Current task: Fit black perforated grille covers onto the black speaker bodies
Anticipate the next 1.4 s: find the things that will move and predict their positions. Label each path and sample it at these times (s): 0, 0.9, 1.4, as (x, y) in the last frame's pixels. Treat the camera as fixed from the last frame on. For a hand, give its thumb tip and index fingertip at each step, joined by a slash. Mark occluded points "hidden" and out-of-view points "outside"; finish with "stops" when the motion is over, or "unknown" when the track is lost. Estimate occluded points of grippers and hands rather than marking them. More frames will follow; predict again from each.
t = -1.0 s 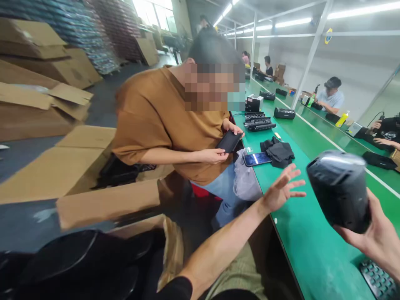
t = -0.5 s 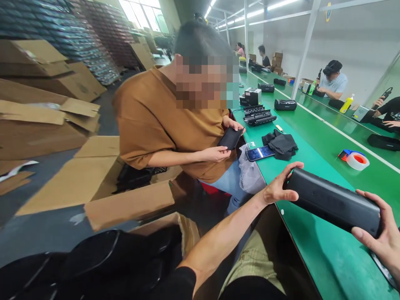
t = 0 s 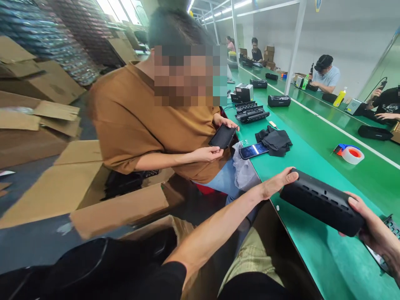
left hand: (301, 177)/(300, 173) (300, 187)/(298, 176) (300, 188)/(297, 175)
right hand: (345, 201)/(342, 195) (338, 197)/(333, 196) (336, 197)/(330, 202)

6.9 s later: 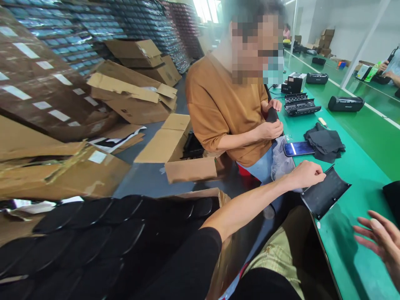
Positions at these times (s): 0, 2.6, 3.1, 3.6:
black speaker body: (392, 204) (392, 204) (375, 212) (389, 269)
black perforated grille cover: (326, 193) (309, 213) (314, 204) (338, 208)
left hand: (323, 177)/(320, 182) (297, 192)/(322, 202) (301, 186)/(326, 198) (322, 188)/(353, 206)

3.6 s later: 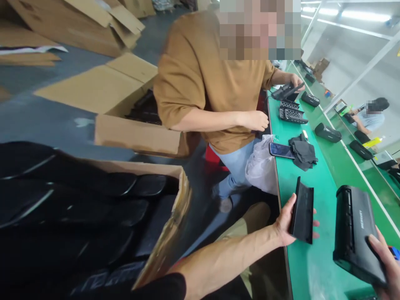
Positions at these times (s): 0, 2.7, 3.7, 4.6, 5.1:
black speaker body: (358, 235) outside (355, 247) (338, 241) (334, 240)
black perforated grille cover: (302, 212) hidden hidden (327, 236) (326, 239)
left hand: (293, 193)/(314, 211) (338, 204)/(343, 186) (334, 199)/(319, 200) (325, 207)/(315, 209) (316, 217)/(312, 197)
right hand: (366, 227)/(363, 221) (359, 246)/(399, 223) (370, 253)/(361, 236) (353, 245)/(344, 242) (356, 245)/(345, 242)

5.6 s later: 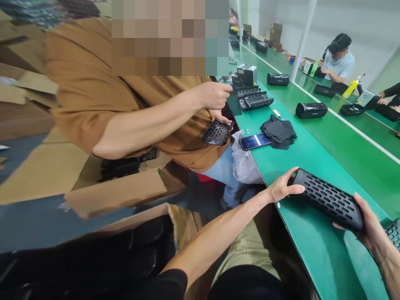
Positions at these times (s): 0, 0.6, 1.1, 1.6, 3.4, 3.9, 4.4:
black speaker body: (326, 198) (327, 200) (330, 211) (328, 200) (382, 163) (382, 163) hidden
black perforated grille cover: (327, 197) (329, 198) (333, 215) (332, 201) (383, 159) (383, 159) hidden
black perforated grille cover: (393, 235) (393, 235) (393, 235) (393, 235) (393, 235) (381, 238) hidden
left hand: (305, 188)/(300, 168) (303, 190)/(300, 169) (295, 204)/(299, 170) (294, 188)/(294, 166) (293, 182)/(294, 181) (293, 186)/(295, 186) (293, 192)/(296, 185)
right hand: (349, 194)/(341, 197) (351, 195)/(342, 198) (350, 213)/(342, 200) (343, 204)/(337, 194) (376, 182)/(378, 184) (370, 229)/(378, 247) (302, 166)/(309, 171)

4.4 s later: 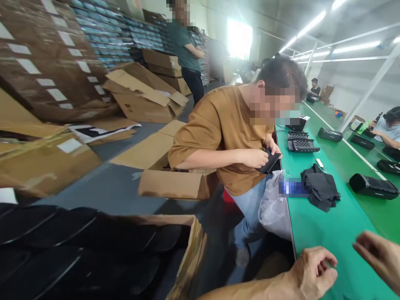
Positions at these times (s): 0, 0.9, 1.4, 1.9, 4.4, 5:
black mesh cloth piece: hidden (316, 181) (316, 181) hidden outside outside
left hand: (334, 282)/(338, 271) (340, 289)/(336, 278) (338, 289)/(337, 278) (335, 277)/(331, 260) unknown
right hand: (350, 244)/(358, 256) (315, 181)/(319, 182) (316, 177)/(319, 179) unknown

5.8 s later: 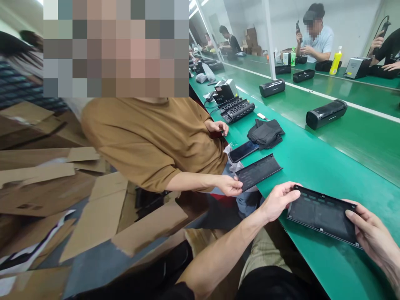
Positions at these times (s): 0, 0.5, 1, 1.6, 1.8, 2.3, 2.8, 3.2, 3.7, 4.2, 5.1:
left hand: (303, 194)/(303, 189) (301, 201)/(303, 187) (299, 204)/(302, 184) (301, 211)/(303, 184) (301, 212)/(304, 184) (302, 214)/(304, 185) (301, 206)/(304, 185) (301, 205)/(304, 185) (301, 208)/(304, 185) (302, 212)/(305, 184) (298, 209)/(303, 187)
right hand: (345, 209)/(340, 200) (345, 210)/(340, 199) (345, 212)/(339, 198) (347, 212)/(341, 201) (349, 213)/(343, 202) stops

